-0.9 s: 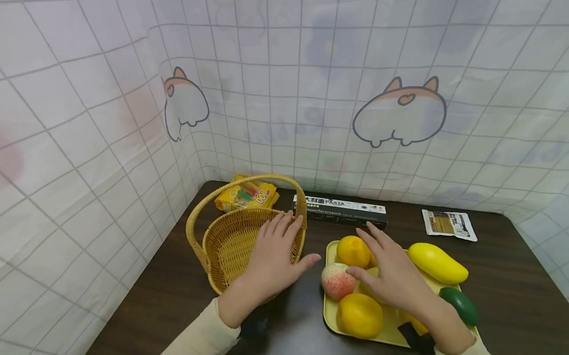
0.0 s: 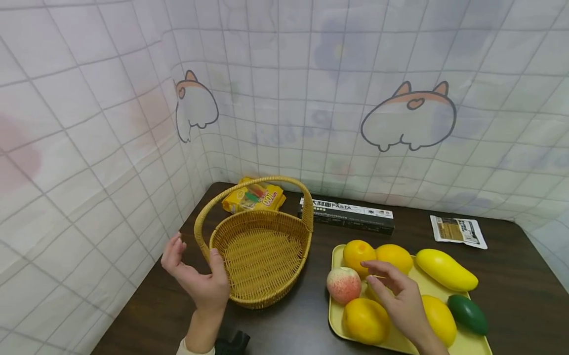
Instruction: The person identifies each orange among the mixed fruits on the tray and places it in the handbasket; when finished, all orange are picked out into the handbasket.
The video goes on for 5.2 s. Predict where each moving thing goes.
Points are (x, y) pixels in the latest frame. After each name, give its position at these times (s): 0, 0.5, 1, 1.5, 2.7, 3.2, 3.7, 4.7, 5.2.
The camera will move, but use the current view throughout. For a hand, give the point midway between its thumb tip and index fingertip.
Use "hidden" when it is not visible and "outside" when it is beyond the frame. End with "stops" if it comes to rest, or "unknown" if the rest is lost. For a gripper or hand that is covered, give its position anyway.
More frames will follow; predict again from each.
orange: (366, 320) (366, 320) (366, 320) (367, 321) (365, 312) (358, 290) (326, 274) (267, 271) (254, 275)
left hand: (201, 241) (217, 233) (221, 239) stops
right hand: (363, 265) (358, 279) (354, 295) (359, 311) (358, 299) (354, 277) (324, 265) (267, 263) (251, 266)

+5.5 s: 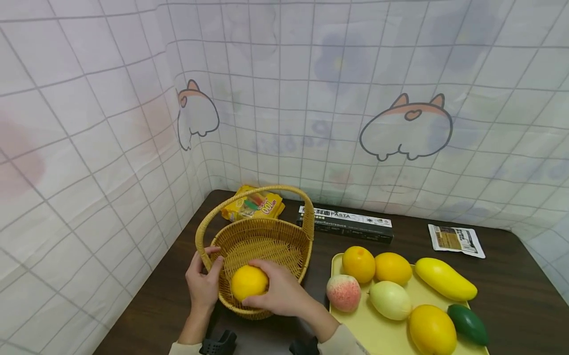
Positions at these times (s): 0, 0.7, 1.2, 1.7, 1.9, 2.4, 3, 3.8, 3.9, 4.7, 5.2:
orange: (250, 284) (248, 289) (245, 292) (264, 271) stops
orange: (358, 264) (358, 264) (358, 264) (358, 264) (358, 264) (358, 264) (358, 264) (345, 261) (345, 261) (344, 260) (348, 254)
right hand: (246, 277) (243, 280) (243, 280) (267, 273) (281, 265) (323, 246) (350, 242) (344, 255) (342, 254) (339, 252) (344, 245)

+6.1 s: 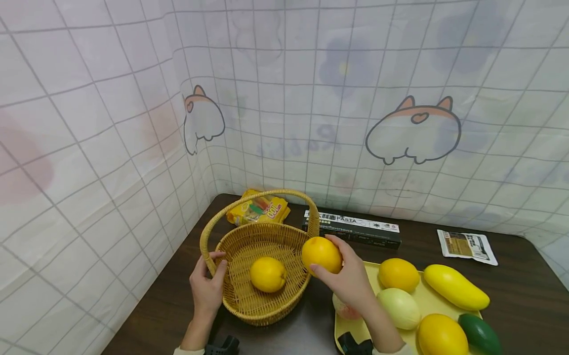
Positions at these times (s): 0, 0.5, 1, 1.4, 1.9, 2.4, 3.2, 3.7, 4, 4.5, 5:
orange: (321, 256) (295, 267) (287, 274) (282, 281) (272, 288) (269, 290) (261, 276) stops
right hand: (316, 247) (290, 258) (280, 265) (275, 272) (267, 281) (269, 280) (274, 276) (299, 260) (317, 252) (345, 243) (374, 239)

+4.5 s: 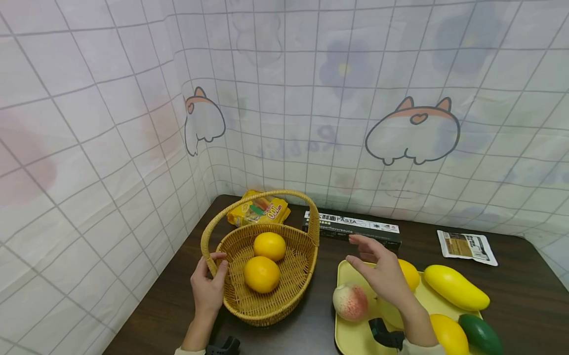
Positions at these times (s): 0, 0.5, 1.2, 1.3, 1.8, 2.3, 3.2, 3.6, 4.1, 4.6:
orange: (406, 274) (406, 274) (406, 274) (396, 275) (395, 274) (396, 271) (368, 253) (342, 256) (319, 262) (306, 268)
right hand: (345, 244) (374, 240) (388, 254) (388, 256) (384, 261) (386, 259) (358, 241) (333, 246) (311, 253) (296, 258)

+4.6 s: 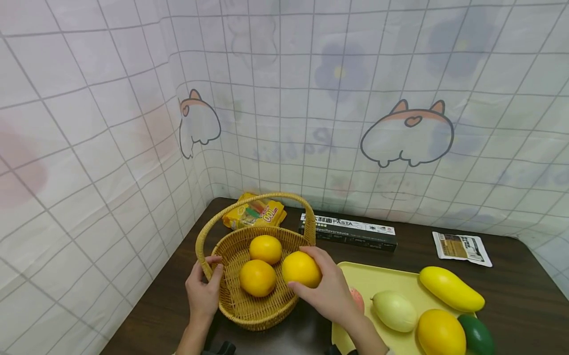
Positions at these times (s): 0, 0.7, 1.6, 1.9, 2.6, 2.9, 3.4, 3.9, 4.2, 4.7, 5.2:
orange: (301, 271) (282, 285) (269, 294) stops
right hand: (292, 261) (273, 279) (276, 281) (282, 276) (332, 274) (366, 282) (427, 289) (433, 295) (426, 303) (422, 321) (423, 315)

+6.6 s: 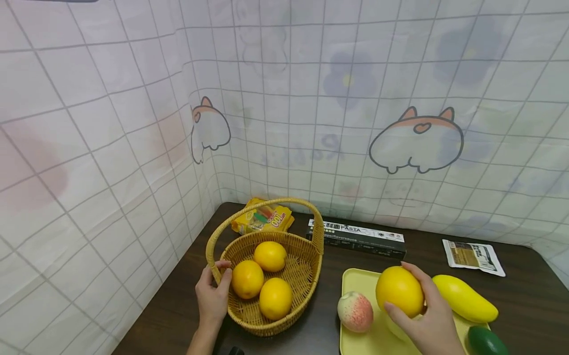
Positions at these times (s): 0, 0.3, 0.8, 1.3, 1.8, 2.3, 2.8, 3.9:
orange: (399, 292) (373, 288) (340, 286) (312, 284) (299, 280) (297, 276) (295, 278) (299, 263)
right hand: (386, 275) (362, 275) (331, 273) (305, 272) (292, 269) (290, 266) (288, 270) (308, 261)

